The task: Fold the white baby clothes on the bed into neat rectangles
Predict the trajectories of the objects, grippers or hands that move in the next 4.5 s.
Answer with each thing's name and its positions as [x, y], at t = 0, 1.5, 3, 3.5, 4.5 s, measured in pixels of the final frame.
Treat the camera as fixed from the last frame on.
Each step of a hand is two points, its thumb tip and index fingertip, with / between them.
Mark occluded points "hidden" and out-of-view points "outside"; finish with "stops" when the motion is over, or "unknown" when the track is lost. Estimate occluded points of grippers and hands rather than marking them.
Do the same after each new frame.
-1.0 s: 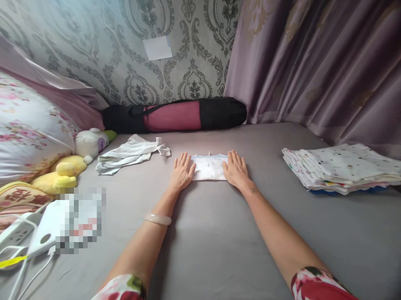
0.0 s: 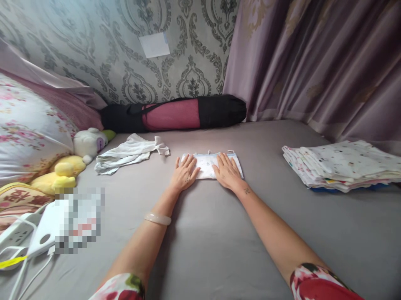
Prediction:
left hand: [198, 169]/[197, 160] [196, 167]/[196, 161] [174, 157]/[180, 154] [174, 157]/[180, 154] [198, 169]/[198, 160]
right hand: [215, 166]/[218, 156] [201, 164]/[203, 156] [185, 163]/[190, 154] [180, 167]/[183, 157] [201, 168]/[199, 159]

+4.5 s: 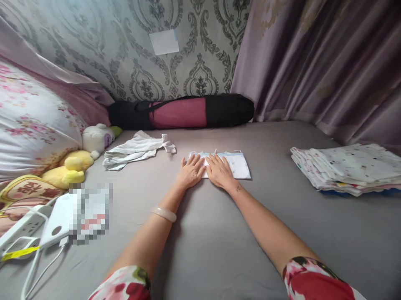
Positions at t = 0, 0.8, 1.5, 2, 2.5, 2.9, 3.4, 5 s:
left hand: [205, 167]/[205, 159] [213, 164]/[211, 156] [214, 165]/[214, 157] [208, 161]/[208, 155] [208, 162]/[208, 155] [215, 165]/[213, 157] [213, 164]/[208, 156] unknown
right hand: [208, 167]/[206, 157] [218, 162]/[220, 155] [217, 163]/[216, 155] [212, 165]/[211, 155] [213, 164]/[212, 155] [217, 164]/[218, 155] [227, 160]/[232, 153] [236, 161]/[233, 158]

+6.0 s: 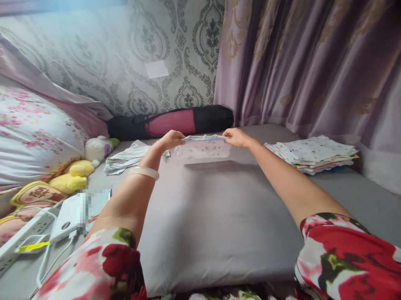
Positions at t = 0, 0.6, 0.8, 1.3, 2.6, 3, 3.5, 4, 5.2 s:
white patterned baby garment with ties: [204, 150] [208, 163] [207, 167] stops
left hand: [185, 144]/[186, 142] [185, 168]/[191, 168] [184, 176]/[192, 175] [182, 183]/[192, 180] [205, 166]/[204, 160] [203, 167]/[201, 162] [198, 166]/[196, 161] [197, 167]/[194, 162] [185, 166]/[184, 162]
right hand: [225, 142]/[222, 140] [233, 164]/[226, 164] [233, 171]/[226, 172] [233, 177]/[227, 178] [210, 168]/[208, 159] unknown

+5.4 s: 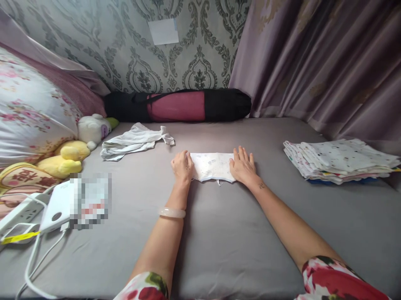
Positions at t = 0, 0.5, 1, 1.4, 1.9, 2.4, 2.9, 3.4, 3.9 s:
left hand: [189, 155]/[190, 153] [178, 151]/[182, 151] [173, 152]/[178, 152] [173, 153]/[177, 153] [174, 153]/[178, 152] [173, 153]/[177, 152] [176, 152]/[179, 151] [200, 156]/[201, 149] [211, 163]/[209, 156]
right hand: [231, 159]/[235, 150] [215, 161]/[218, 153] [203, 162]/[204, 153] [203, 163]/[204, 154] [190, 164]/[194, 155] [187, 163]/[191, 153] [186, 162]/[188, 153] [218, 158]/[218, 150] [217, 163]/[217, 154]

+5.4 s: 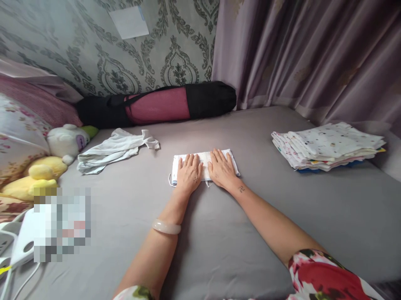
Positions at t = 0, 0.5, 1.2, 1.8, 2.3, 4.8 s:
white patterned baby garment with ties: [205, 166] [205, 166] [205, 166] [205, 166] [205, 166] [324, 130]
left hand: [201, 164]/[199, 155] [200, 165]/[197, 156] [205, 166]/[201, 156] [201, 164]/[194, 157] [190, 163]/[185, 159] [317, 129]/[310, 132]
right hand: [209, 162]/[210, 152] [203, 165]/[204, 154] [209, 164]/[211, 153] [213, 161]/[217, 152] [214, 160]/[219, 152] [389, 116]/[383, 121]

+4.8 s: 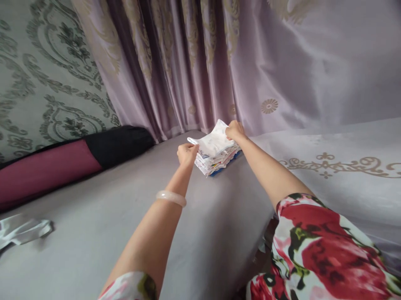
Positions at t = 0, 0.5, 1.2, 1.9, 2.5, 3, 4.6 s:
left hand: [198, 146]/[197, 148] [205, 150]/[205, 152] [206, 155]/[204, 158] [153, 193]/[149, 193] [114, 221]/[117, 220] [110, 222]/[114, 219] outside
right hand: [226, 128]/[227, 131] [229, 131]/[229, 128] [226, 137]/[228, 134] [223, 138]/[225, 139] [200, 147]/[205, 145] [195, 146]/[197, 138] [142, 208]/[145, 194]

